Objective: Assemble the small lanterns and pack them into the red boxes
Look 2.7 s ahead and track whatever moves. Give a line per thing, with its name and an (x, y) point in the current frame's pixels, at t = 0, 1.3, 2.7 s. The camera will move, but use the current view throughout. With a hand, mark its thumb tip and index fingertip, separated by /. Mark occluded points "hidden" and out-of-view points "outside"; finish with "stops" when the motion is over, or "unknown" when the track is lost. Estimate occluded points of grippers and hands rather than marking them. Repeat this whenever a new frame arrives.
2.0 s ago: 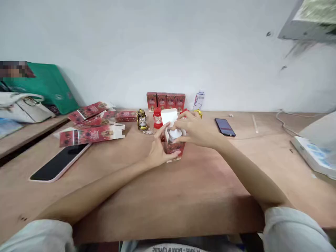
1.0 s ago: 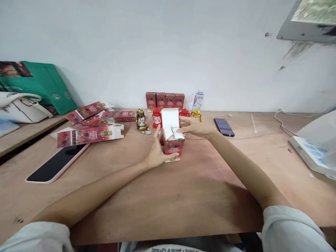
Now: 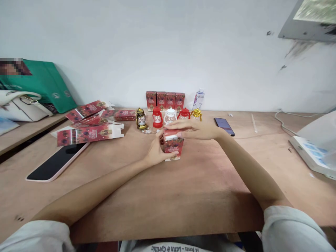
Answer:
red printed lantern box: (173, 146) (188, 89) (143, 104)
left hand: (177, 153)/(167, 130) (176, 156)/(179, 150) (176, 158)/(177, 152)
right hand: (176, 136)/(163, 130) (196, 94)/(199, 69) (152, 107)/(143, 100)

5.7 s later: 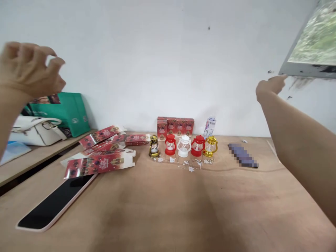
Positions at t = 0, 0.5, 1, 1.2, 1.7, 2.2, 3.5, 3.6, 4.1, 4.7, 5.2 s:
black and gold lantern: (154, 147) (154, 147) (154, 147) (154, 147) (154, 147) (154, 147) (170, 174) (170, 175) (180, 174) (180, 174) (177, 178)
left hand: (64, 77)/(66, 61) (151, 158)/(162, 166) (129, 138)/(137, 131) (111, 127)/(117, 115) (163, 166)/(166, 162) (165, 174)/(169, 173) (174, 183)/(169, 167) (173, 182)/(167, 166) (167, 175)/(169, 158) (161, 157)/(160, 156) (165, 152)/(163, 153)
right hand: (263, 79)/(271, 76) (199, 177)/(208, 185) (199, 178)/(204, 188) (199, 177)/(203, 187) (195, 177)/(200, 187) (169, 158)/(163, 155) (179, 165)/(174, 167) (180, 167)/(173, 166) (172, 195)/(171, 176) (170, 194)/(171, 174) (169, 195)/(168, 169)

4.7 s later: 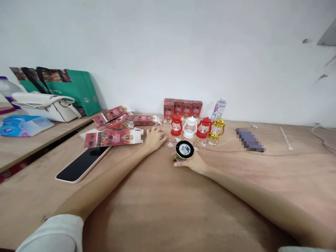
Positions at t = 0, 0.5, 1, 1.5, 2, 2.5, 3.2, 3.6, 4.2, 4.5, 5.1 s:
black and gold lantern: (184, 151) (181, 154) (177, 171) (177, 174) (178, 169) (180, 171) (183, 165) (183, 165) (183, 164) (183, 165) (184, 160)
left hand: (166, 137)/(166, 136) (170, 132)/(169, 134) (176, 164)/(177, 169) (177, 172)/(175, 179) (173, 171)/(175, 176) (175, 152)/(176, 156) (167, 137)/(170, 138) (164, 138)/(165, 140) (186, 143)/(195, 140) (184, 153)/(195, 151) (187, 152)/(190, 149)
right hand: (174, 166)/(175, 151) (172, 167)/(173, 147) (167, 185)/(171, 167) (173, 183)/(177, 171) (174, 180)/(179, 168) (172, 180)/(178, 167) (171, 179)/(175, 162) (171, 179)/(175, 161) (171, 180)/(174, 159) (171, 178)/(174, 157) (172, 175)/(175, 154)

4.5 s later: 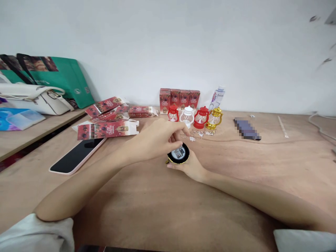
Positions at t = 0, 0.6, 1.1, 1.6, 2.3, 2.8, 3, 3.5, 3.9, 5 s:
left hand: (177, 141)/(189, 139) (181, 140)/(184, 137) (182, 141)/(186, 139) (174, 144)/(183, 151) (176, 145)/(182, 148) (151, 122)/(154, 124) (154, 128)/(155, 127) (153, 127)/(153, 127) (172, 134)/(175, 137) (176, 151)/(180, 138)

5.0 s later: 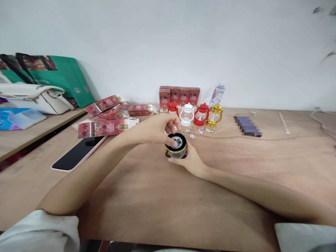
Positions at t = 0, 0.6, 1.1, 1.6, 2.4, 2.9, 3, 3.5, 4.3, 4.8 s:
black and gold lantern: (176, 146) (180, 130) (181, 134) (188, 135) (185, 136) (184, 141) (184, 141) (184, 142) (183, 142) (180, 145)
small white battery cover: hidden hidden hidden hidden (177, 116) (184, 140) (184, 140) (184, 140) (182, 143) (180, 146)
left hand: (176, 147)/(180, 134) (180, 116)/(177, 123) (185, 130)/(178, 129) (169, 130)/(168, 131) (177, 118)/(177, 115) (183, 137)/(184, 142) (184, 139)/(185, 143) (182, 137)/(183, 143) (180, 137)/(181, 145) (179, 144)/(185, 132)
right hand: (168, 161)/(172, 143) (183, 142)/(184, 137) (185, 152)/(182, 137) (175, 147)/(176, 143) (173, 151)/(174, 146) (171, 152)/(173, 141) (172, 152)/(174, 140) (172, 151)/(174, 139) (172, 151)/(174, 139) (171, 155)/(173, 144)

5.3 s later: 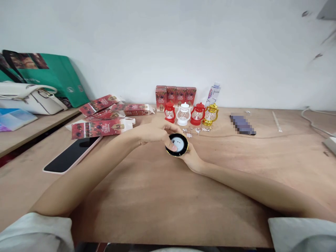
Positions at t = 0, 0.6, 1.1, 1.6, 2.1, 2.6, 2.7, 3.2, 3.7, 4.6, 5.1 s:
black and gold lantern: (177, 145) (183, 135) (179, 139) (179, 140) (175, 146) (177, 148) (176, 151) (171, 153) (172, 152) stops
small white battery cover: (177, 146) (184, 132) hidden hidden hidden hidden hidden hidden hidden (172, 152) (173, 152)
left hand: (174, 147)/(186, 143) (182, 144)/(181, 132) (177, 147)/(175, 135) unknown
right hand: (167, 153)/(171, 140) (171, 148)/(175, 141) (169, 151)/(171, 139) (169, 151)/(170, 138) (167, 155)/(169, 143) (167, 153)/(170, 143) (167, 155)/(171, 147) stops

